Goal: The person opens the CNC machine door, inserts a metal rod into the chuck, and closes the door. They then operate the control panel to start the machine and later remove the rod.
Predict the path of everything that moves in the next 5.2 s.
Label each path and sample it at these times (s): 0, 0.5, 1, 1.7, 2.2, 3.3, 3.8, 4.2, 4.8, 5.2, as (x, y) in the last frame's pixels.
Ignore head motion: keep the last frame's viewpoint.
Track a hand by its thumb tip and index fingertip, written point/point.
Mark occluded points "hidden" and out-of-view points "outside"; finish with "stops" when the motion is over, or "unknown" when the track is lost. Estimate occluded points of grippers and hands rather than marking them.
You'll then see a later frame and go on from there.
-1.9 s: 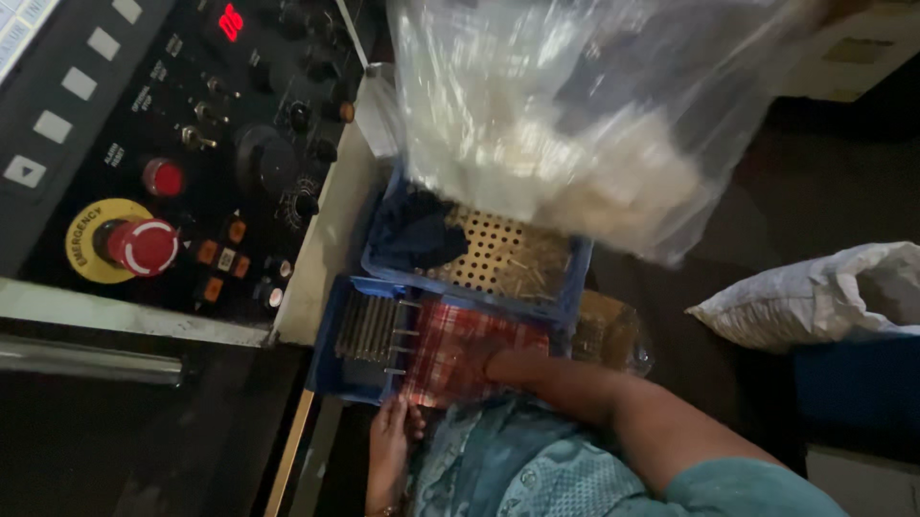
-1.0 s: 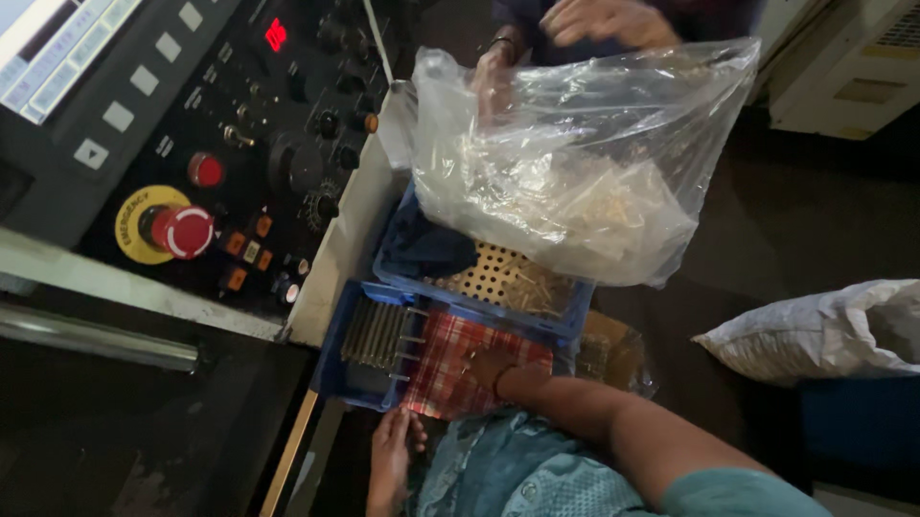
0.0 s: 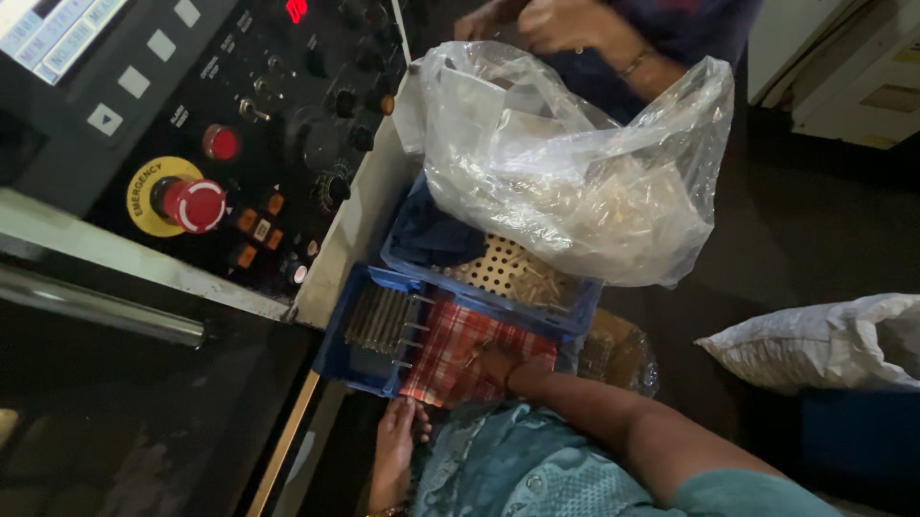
dark sliding machine door with handle: (129, 402) (129, 402) (129, 402) (129, 402) (129, 402) (129, 402) (129, 402) (129, 402) (129, 402) (72, 386)
left hand: (407, 400)/(418, 406) (404, 400)/(414, 408) (401, 393)/(412, 402) (401, 396)/(410, 399) (428, 429)/(436, 427) (453, 482)/(472, 486) outside outside (188, 396)/(177, 387) (151, 276)/(100, 286)
right hand: (473, 356)/(466, 352) (489, 386)/(466, 371) (502, 300)/(499, 275) (519, 320)/(522, 292) (515, 317)/(519, 285) (524, 279)/(547, 293) (528, 273)/(548, 282) (524, 284)/(543, 297) (523, 299)/(527, 292) (523, 300)/(523, 295)

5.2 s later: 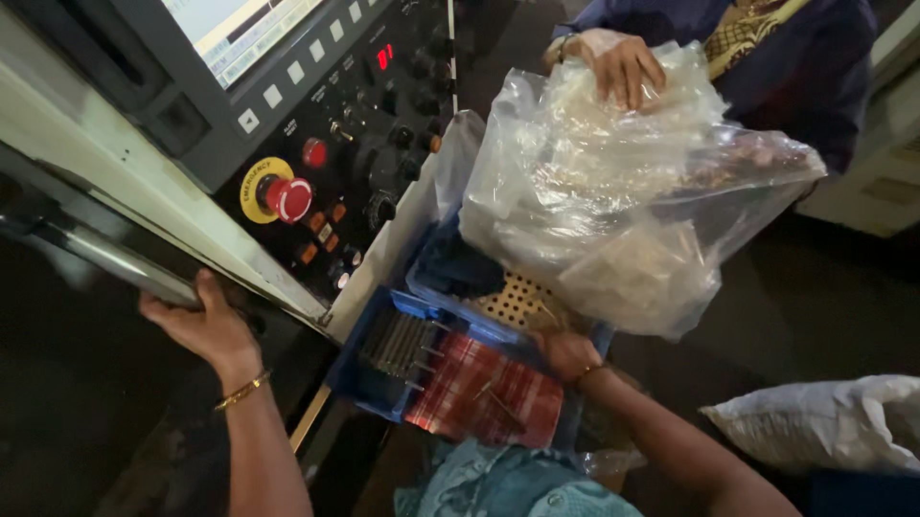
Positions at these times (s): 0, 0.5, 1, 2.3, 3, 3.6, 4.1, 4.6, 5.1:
dark sliding machine door with handle: (101, 373) (107, 359) (96, 370) (42, 383) (57, 378) (98, 413) outside outside outside
left hand: (208, 271)/(162, 274) (202, 276)/(181, 283) (208, 278)/(181, 283) (212, 272)/(189, 279) (211, 273)/(185, 282) (200, 267)/(172, 274) (184, 299)/(165, 317) stops
right hand: (536, 340)/(536, 335) (533, 344)/(545, 345) (536, 345)/(541, 342) (519, 308)/(508, 315) (493, 340)/(488, 312) (492, 332)/(489, 311) (504, 329)/(493, 306) stops

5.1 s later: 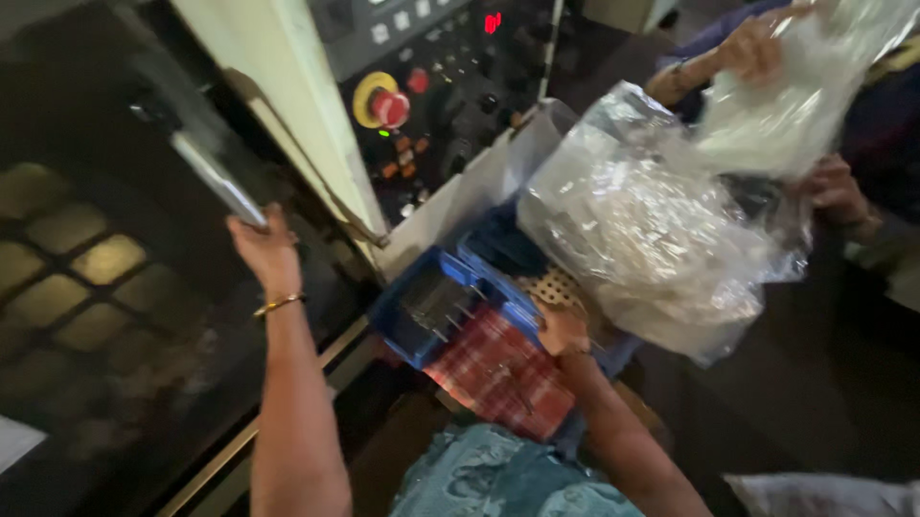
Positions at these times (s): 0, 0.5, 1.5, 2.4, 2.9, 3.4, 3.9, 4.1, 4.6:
dark sliding machine door with handle: (108, 258) (141, 253) (105, 274) outside outside outside stops
shiny machined metal rod with cross clamp: hidden hidden hidden hidden hidden (77, 307) (77, 307) (75, 308) (112, 335)
left hand: (274, 204)/(257, 212) (271, 204)/(257, 211) (254, 227)/(236, 227) (69, 375)/(29, 386) outside (64, 374)/(44, 372) (68, 318)/(88, 317) (67, 313)/(77, 310) (121, 325)/(124, 323)
right hand: (538, 319)/(531, 294) (536, 320)/(528, 294) (547, 325)/(537, 303) (439, 231)/(428, 214) (428, 211)/(425, 199) (461, 207)/(456, 203) (483, 198)/(478, 184) (479, 198)/(473, 182) (430, 243)/(413, 221)

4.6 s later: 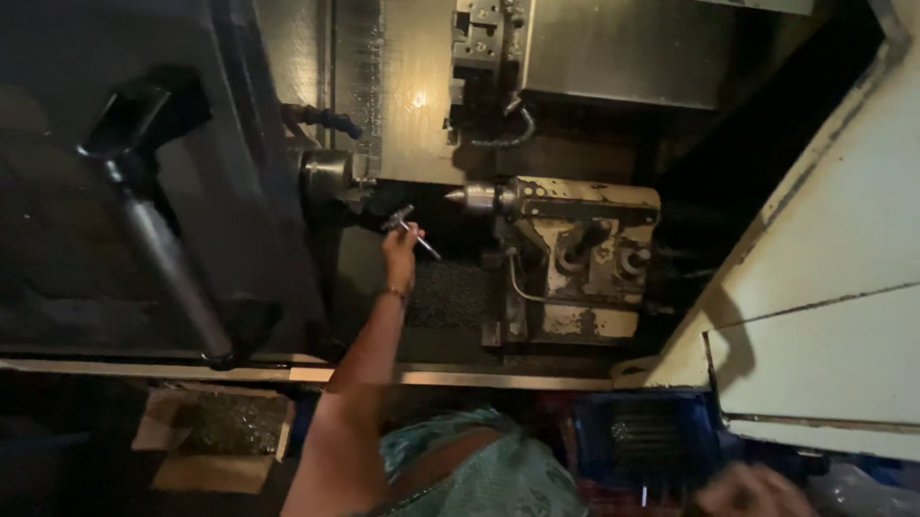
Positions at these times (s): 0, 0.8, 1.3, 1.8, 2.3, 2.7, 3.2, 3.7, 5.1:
shiny machined metal rod with cross clamp: (417, 237) (444, 282) (595, 439) outside hidden hidden hidden hidden hidden
dull metal rod with cross clamp: outside outside outside outside (589, 493) (547, 414) (494, 316) (406, 208) (414, 193)
left hand: (417, 215)/(418, 212) (434, 277)/(437, 276) (585, 445)/(594, 428) outside outside/(589, 504) (542, 487)/(546, 462) (501, 343)/(512, 331) (434, 205)/(435, 204) (421, 180)/(425, 180)
right hand: (733, 442)/(750, 421) (488, 335)/(486, 307) (556, 456)/(565, 438) outside outside outside/(593, 488) (501, 344)/(515, 302) (519, 410)/(511, 388) (558, 406)/(555, 388)

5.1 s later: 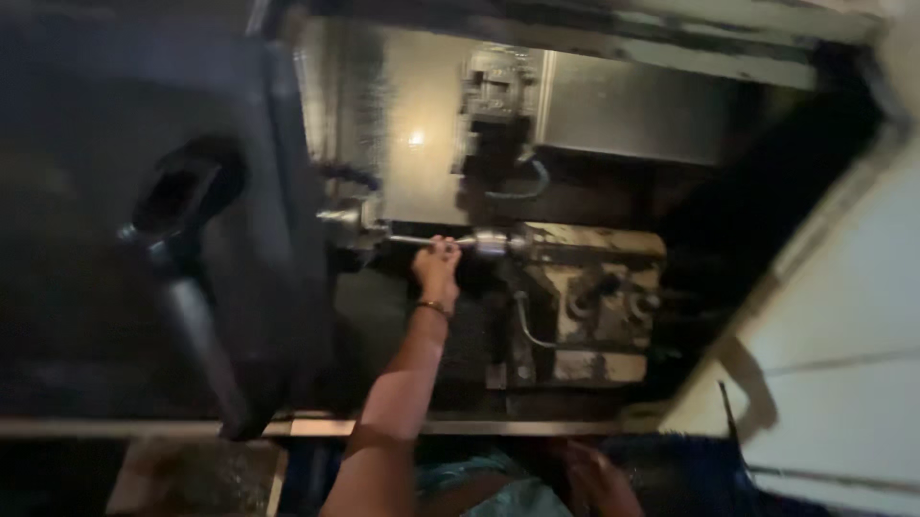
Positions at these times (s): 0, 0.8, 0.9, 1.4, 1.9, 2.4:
dull metal rod with cross clamp: (427, 241) (409, 243) stops
right hand: (573, 457)/(569, 438) outside outside outside outside outside

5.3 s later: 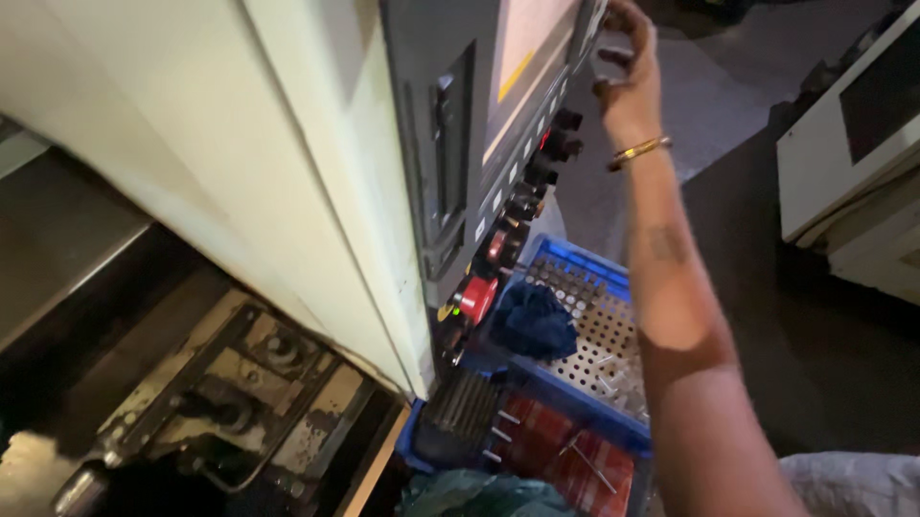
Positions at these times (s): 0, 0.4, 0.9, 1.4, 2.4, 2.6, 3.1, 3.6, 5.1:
right hand: (594, 83)/(613, 5) (636, 111)/(628, 92) (487, 337)/(470, 330) (496, 319)/(489, 316) (494, 312)/(489, 316) (492, 311)/(485, 311) (485, 294)/(480, 293) (479, 290)/(469, 287) (503, 366)/(469, 354)

